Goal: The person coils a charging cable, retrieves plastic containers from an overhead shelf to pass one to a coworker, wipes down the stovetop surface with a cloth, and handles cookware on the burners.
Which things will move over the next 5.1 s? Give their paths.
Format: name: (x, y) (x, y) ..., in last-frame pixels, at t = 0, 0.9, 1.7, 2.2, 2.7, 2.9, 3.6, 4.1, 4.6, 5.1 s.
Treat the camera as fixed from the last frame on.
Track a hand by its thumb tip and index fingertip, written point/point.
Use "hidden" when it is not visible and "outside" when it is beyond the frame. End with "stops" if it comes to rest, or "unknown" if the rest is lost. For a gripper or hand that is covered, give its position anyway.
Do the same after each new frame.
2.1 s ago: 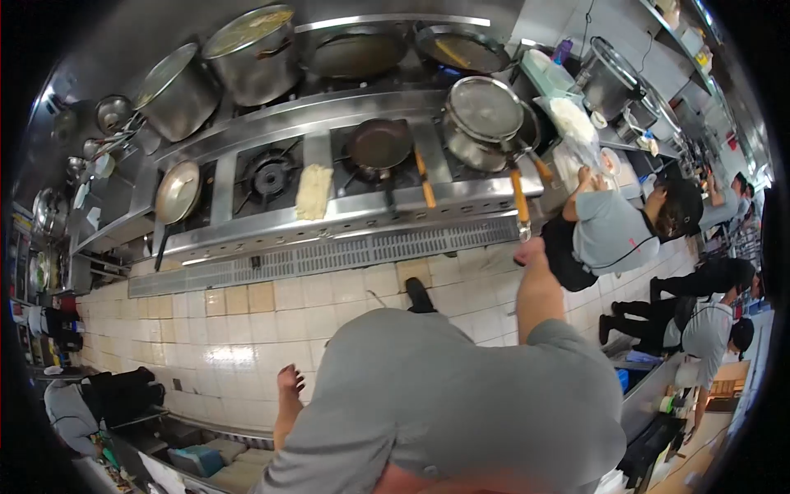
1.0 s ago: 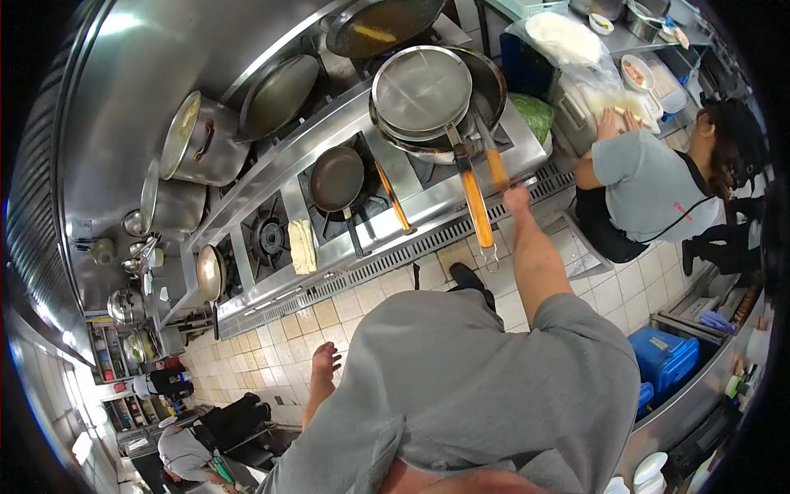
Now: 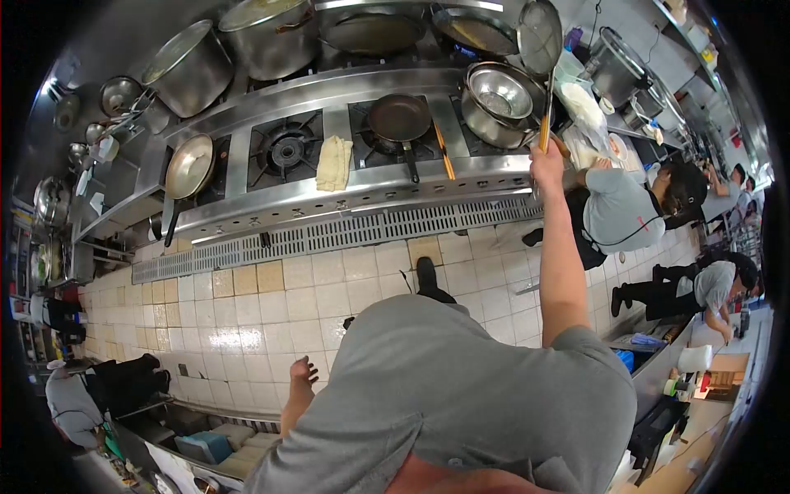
mesh strainer with wooden handle: (539, 40) (509, 29) (485, 38) (474, 34) (480, 38) stops
left hand: (306, 354)/(306, 354) (318, 304)/(313, 307) (311, 274)/(309, 278) (315, 302)/(315, 306) (317, 280)/(312, 283) (319, 280)/(315, 282) (350, 229)/(347, 232) (334, 302)/(332, 301) (342, 369)/(339, 370) (345, 322)/(343, 321)
right hand: (532, 144)/(533, 144) (513, 62)/(514, 70) (494, 53)/(495, 57) (490, 49)/(484, 51) (493, 47)/(487, 52) (502, 69)/(490, 76) (500, 241)/(503, 247) (459, 258)/(465, 265) (501, 304)/(501, 311) (492, 274)/(497, 278)

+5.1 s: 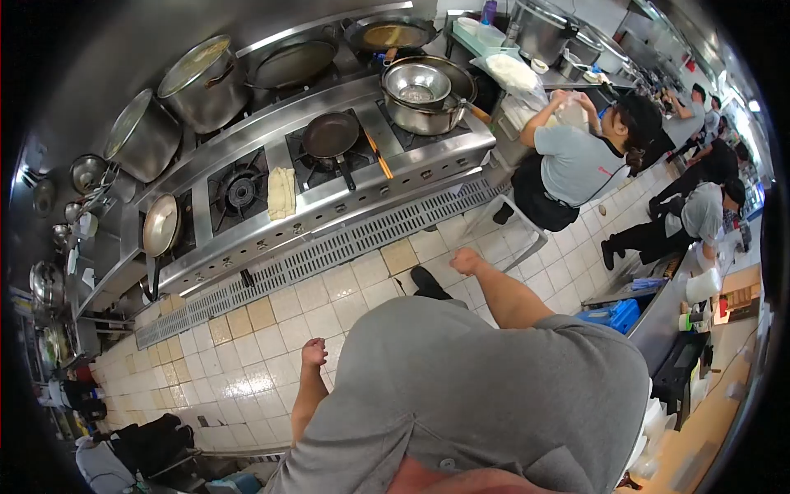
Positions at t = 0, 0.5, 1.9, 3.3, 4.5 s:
left hand: (323, 336)/(322, 335) (378, 347)/(376, 348) (378, 337)/(371, 341) (371, 359)/(364, 358) (396, 403)/(400, 405)
right hand: (452, 257)/(458, 260) (463, 186)/(468, 181) (471, 153)/(475, 157) (452, 182)/(458, 183) (373, 257)/(375, 251)

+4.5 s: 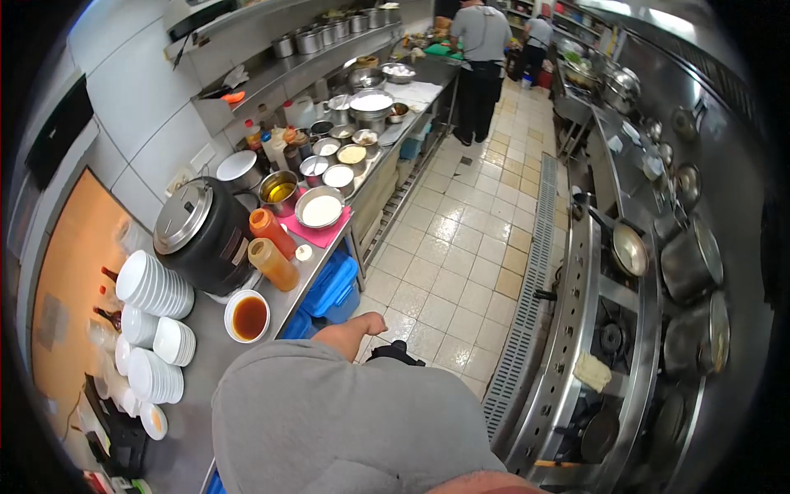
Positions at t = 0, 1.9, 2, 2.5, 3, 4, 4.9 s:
left hand: (387, 326)/(380, 326) (398, 333)/(391, 342) (395, 331)/(389, 340) (396, 394)/(390, 399) (424, 465)/(417, 464) (402, 477)/(408, 477) (396, 430)/(406, 435)
right hand: (497, 410)/(497, 414) (453, 277)/(454, 278) (458, 281)/(459, 283) (416, 246)/(417, 247) (400, 342)/(398, 343) (395, 356)/(396, 354) (437, 311)/(438, 307)

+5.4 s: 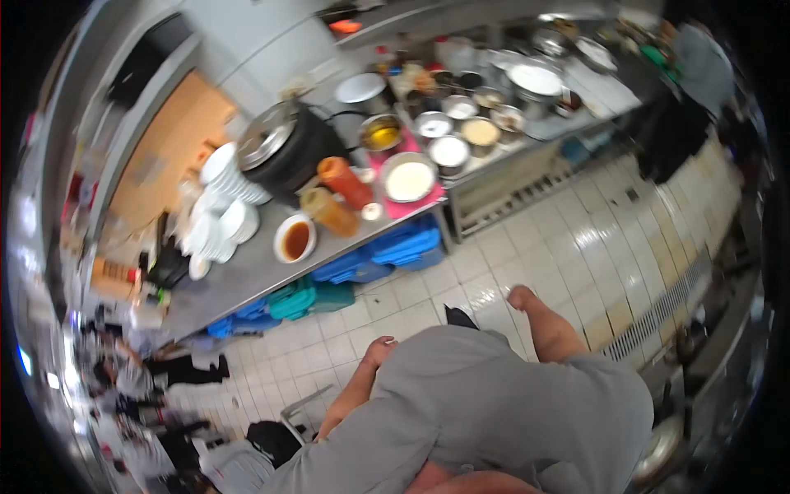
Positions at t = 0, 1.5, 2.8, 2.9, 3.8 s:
left hand: (394, 341)/(395, 340) (367, 350)/(367, 349) (365, 365)/(369, 367) (368, 364)/(372, 366) (388, 336)/(390, 337)
right hand: (510, 297)/(513, 300) (489, 332)/(495, 336) (477, 363)/(484, 363) (484, 355)/(491, 355) (510, 299)/(513, 300)

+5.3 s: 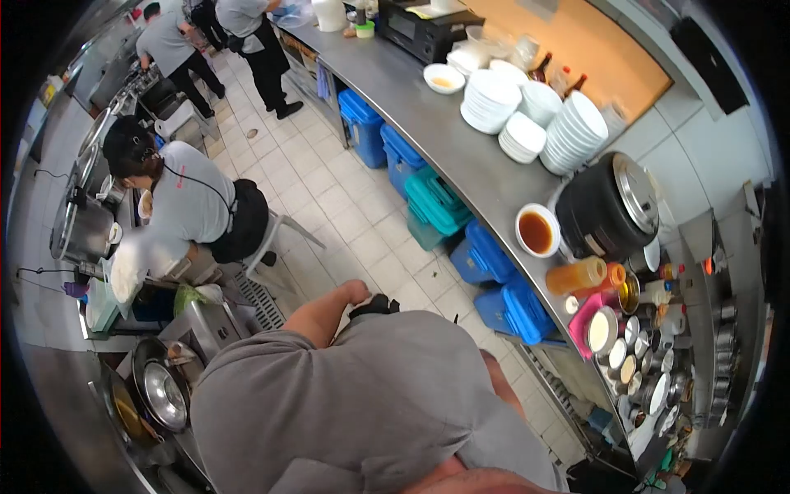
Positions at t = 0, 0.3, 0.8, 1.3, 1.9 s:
left hand: (368, 297)/(361, 295) (328, 262)/(324, 265) (320, 293)/(319, 295) (337, 209)/(334, 213) (320, 171)/(316, 178)
right hand: (469, 352)/(466, 351) (447, 316)/(444, 320) (444, 314)/(443, 319) (409, 203)/(410, 204) (392, 141)/(395, 148)

